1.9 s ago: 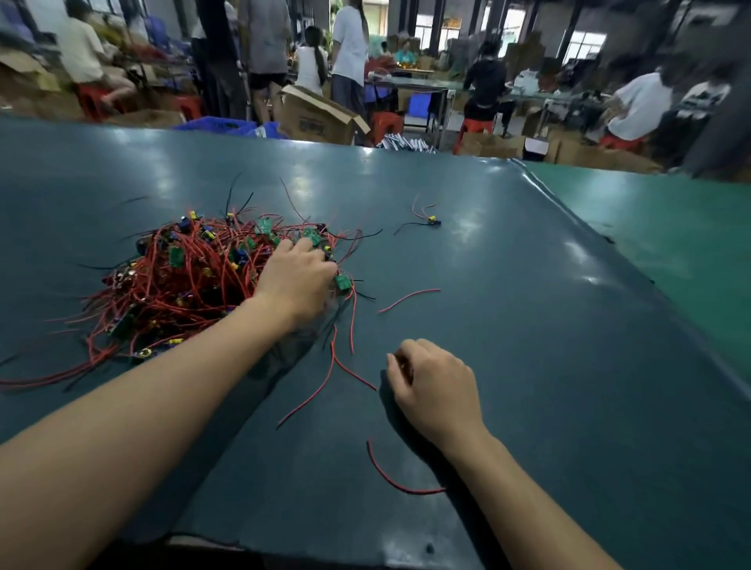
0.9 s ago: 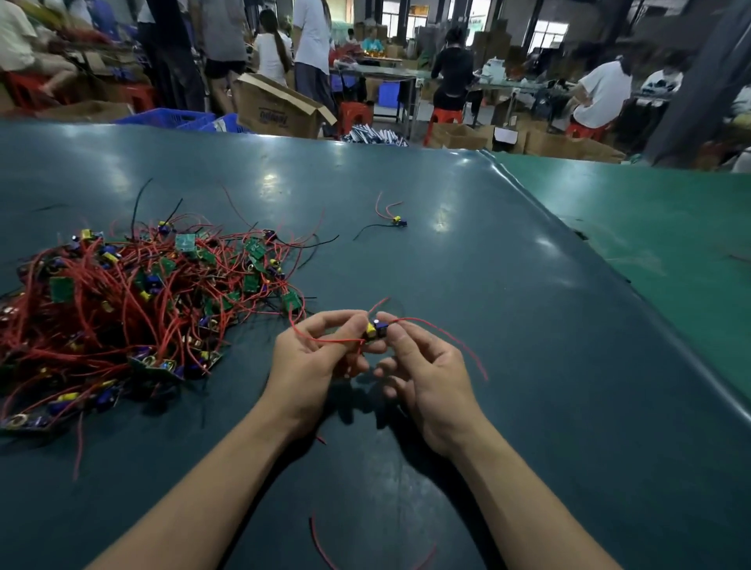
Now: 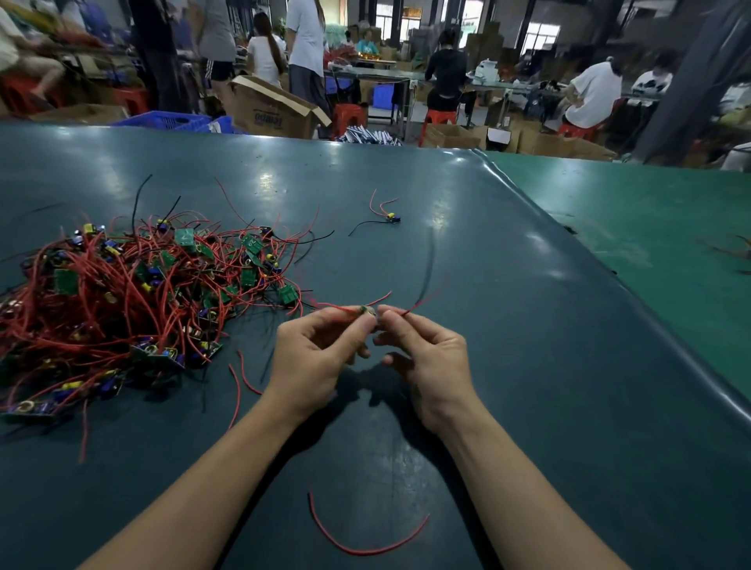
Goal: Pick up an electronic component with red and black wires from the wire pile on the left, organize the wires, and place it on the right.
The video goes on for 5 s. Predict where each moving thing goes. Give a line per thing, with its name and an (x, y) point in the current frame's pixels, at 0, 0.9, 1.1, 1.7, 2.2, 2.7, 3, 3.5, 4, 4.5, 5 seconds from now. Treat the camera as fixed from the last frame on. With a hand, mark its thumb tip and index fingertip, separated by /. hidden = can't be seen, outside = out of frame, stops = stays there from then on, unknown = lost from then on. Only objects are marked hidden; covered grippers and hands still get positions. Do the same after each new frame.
small green circuit board with red and black wires: (370, 313) (376, 338) (375, 338) (353, 334) (374, 366) (372, 375) (364, 352) (374, 378) (375, 349) (377, 334) (446, 304)
left hand: (370, 323)/(374, 316) (371, 327)/(372, 338) (366, 324)/(369, 334) (356, 314)/(379, 327) (385, 348)/(388, 364) (380, 354)/(378, 370) (371, 333)/(376, 350) (387, 356)/(385, 374) (381, 333)/(369, 338) (371, 341)/(377, 334) (323, 315)/(323, 312)
right hand: (381, 319)/(374, 313) (468, 312)/(469, 300) (503, 315)/(486, 322) (402, 322)/(384, 333) (386, 332)/(386, 339) (432, 312)/(421, 307) (458, 300)/(435, 317) (451, 302)/(446, 310) (372, 352)/(368, 346) (384, 339)/(386, 334) (444, 302)/(446, 323)

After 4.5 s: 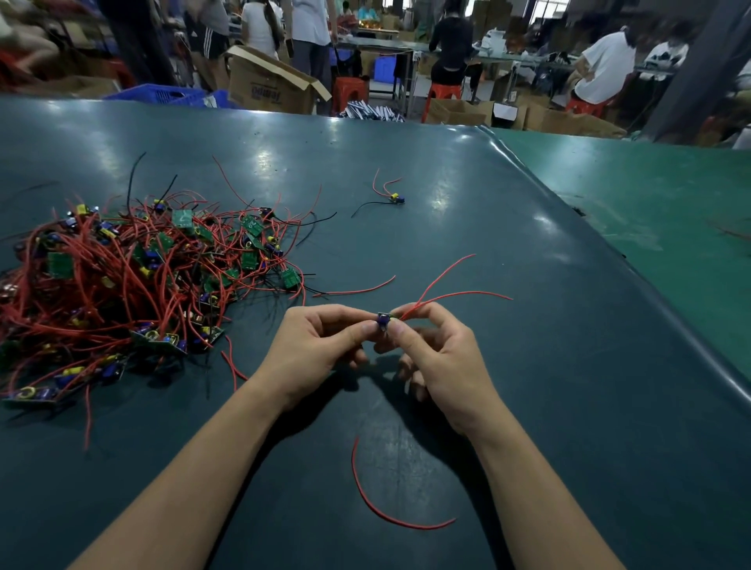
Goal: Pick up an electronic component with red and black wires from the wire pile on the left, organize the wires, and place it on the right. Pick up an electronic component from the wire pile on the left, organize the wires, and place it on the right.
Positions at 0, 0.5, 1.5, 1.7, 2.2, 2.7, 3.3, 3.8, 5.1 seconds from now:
small green circuit board with red and black wires: (383, 321) (454, 291) (570, 322) stops
small green circuit board with red and black wires: hidden hidden hidden hidden (409, 310) (450, 297) (391, 322) (421, 306) (427, 290)
small green circuit board with red and black wires: hidden hidden (347, 345) (386, 397) (373, 372) (272, 252) (332, 267) stops
left hand: (377, 329)/(382, 322) (327, 301)/(327, 299) (341, 300)/(344, 285) (389, 334)/(396, 320) (396, 371)/(384, 361) (270, 276)/(260, 263) (370, 311)/(373, 316) (328, 294)/(312, 278) (402, 334)/(402, 310)
right hand: (390, 326)/(391, 322) (452, 289)/(454, 310) (401, 323)/(408, 294) (387, 349)/(376, 321) (449, 294)/(444, 310) (495, 291)/(488, 299) (394, 322)/(399, 312) (437, 297)/(445, 299) (440, 289)/(440, 294)

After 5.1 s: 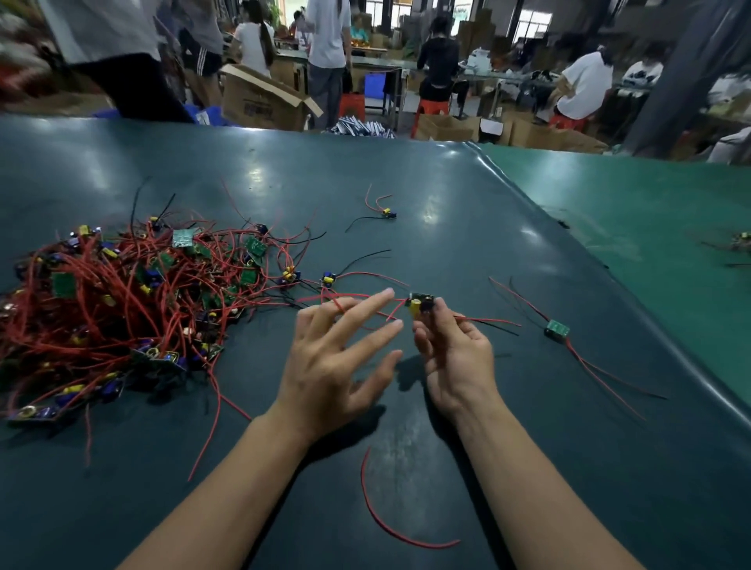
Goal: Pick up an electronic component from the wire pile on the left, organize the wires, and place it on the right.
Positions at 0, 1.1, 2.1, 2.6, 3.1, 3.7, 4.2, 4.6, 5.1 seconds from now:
small green circuit board with red and black wires: (420, 303) (370, 323) (359, 318) (366, 322) (305, 309) (373, 329) (377, 345) (385, 351) (382, 354)
left hand: (396, 345)/(396, 323) (371, 320)/(375, 347) (357, 313)/(368, 339) (367, 319)/(373, 346) (314, 297)/(304, 333) (377, 340)/(372, 319) (382, 356)/(377, 336) (389, 364)/(384, 341) (386, 367)/(382, 345)
right hand: (432, 302)/(432, 307) (396, 317)/(393, 325) (401, 314)/(393, 319) (439, 300)/(434, 313) (419, 312)/(418, 305) (392, 316)/(387, 319) (431, 310)/(429, 299) (454, 313)/(448, 300) (479, 309)/(470, 306)

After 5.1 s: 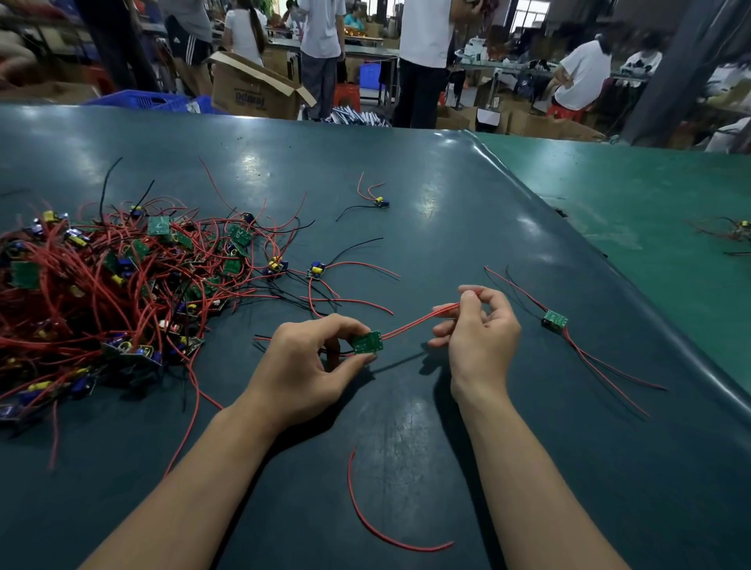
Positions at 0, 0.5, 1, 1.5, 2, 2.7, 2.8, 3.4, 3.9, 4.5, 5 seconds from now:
small green circuit board with red and black wires: (366, 343) (365, 335) (424, 302) (533, 318) (540, 319) stops
small green circuit board with red and black wires: hidden hidden hidden hidden hidden hidden hidden (375, 311) (363, 293) (380, 308) (356, 317)
left hand: (372, 357)/(368, 334) (366, 347)/(371, 317) (306, 306)/(301, 304) (296, 305)/(293, 305) (218, 314)/(194, 296) (258, 271)/(261, 254) (326, 299)/(332, 282) (360, 324)/(348, 344) (358, 307)/(357, 289) (360, 320)/(368, 300) (370, 318)/(370, 310)
right hand: (470, 297)/(460, 294) (363, 333)/(365, 330) (426, 297)/(426, 306) (505, 306)/(511, 313) (463, 309)/(456, 305) (403, 311)/(398, 302) (351, 342)/(348, 309) (405, 298)/(403, 296) (398, 295)/(387, 296) (389, 303)/(385, 300) (379, 307)/(367, 312)

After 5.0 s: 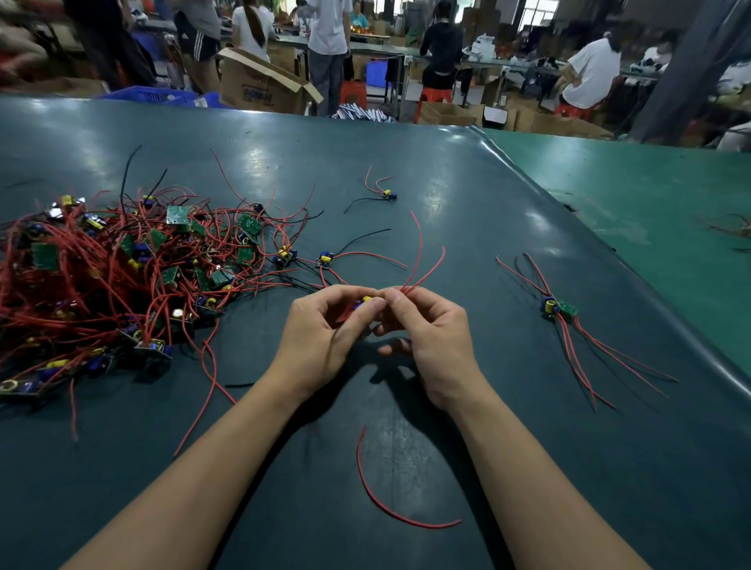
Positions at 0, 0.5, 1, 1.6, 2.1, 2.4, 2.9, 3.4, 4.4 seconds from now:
small green circuit board with red and black wires: (366, 302) (371, 307) (379, 324) (375, 318) stops
left hand: (380, 303)/(380, 296) (382, 312)/(382, 305) (386, 318)/(386, 319) (382, 316)/(384, 315) (391, 324)/(386, 318) (385, 322)/(385, 317) (382, 319)/(382, 315) (381, 320)/(382, 315) (381, 322)/(375, 314)
right hand: (389, 293)/(378, 298) (408, 291)/(399, 282) (430, 289)/(432, 287) (448, 283)/(445, 269) (461, 289)/(461, 279) (462, 282)/(464, 273) (465, 281)/(462, 275) (470, 283)/(465, 284) (449, 275)/(440, 289)

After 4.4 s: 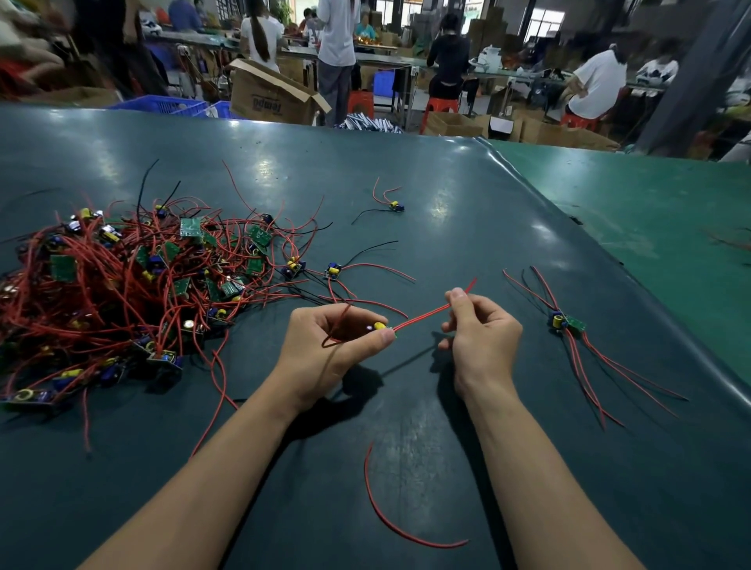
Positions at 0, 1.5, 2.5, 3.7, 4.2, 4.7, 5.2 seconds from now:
small green circuit board with red and black wires: (379, 328) (367, 321) (372, 333) (378, 344) (377, 343) (361, 323) (359, 315)
left hand: (390, 335)/(384, 328) (378, 324)/(371, 299) (385, 340)/(376, 317) (389, 353)/(382, 330) (390, 354)/(381, 330) (374, 332)/(362, 311) (373, 320)/(361, 301)
right hand: (457, 289)/(448, 302) (396, 293)/(377, 302) (404, 306)/(401, 301) (450, 305)/(445, 282) (453, 302)/(450, 281) (439, 286)/(443, 287) (394, 304)/(388, 329)

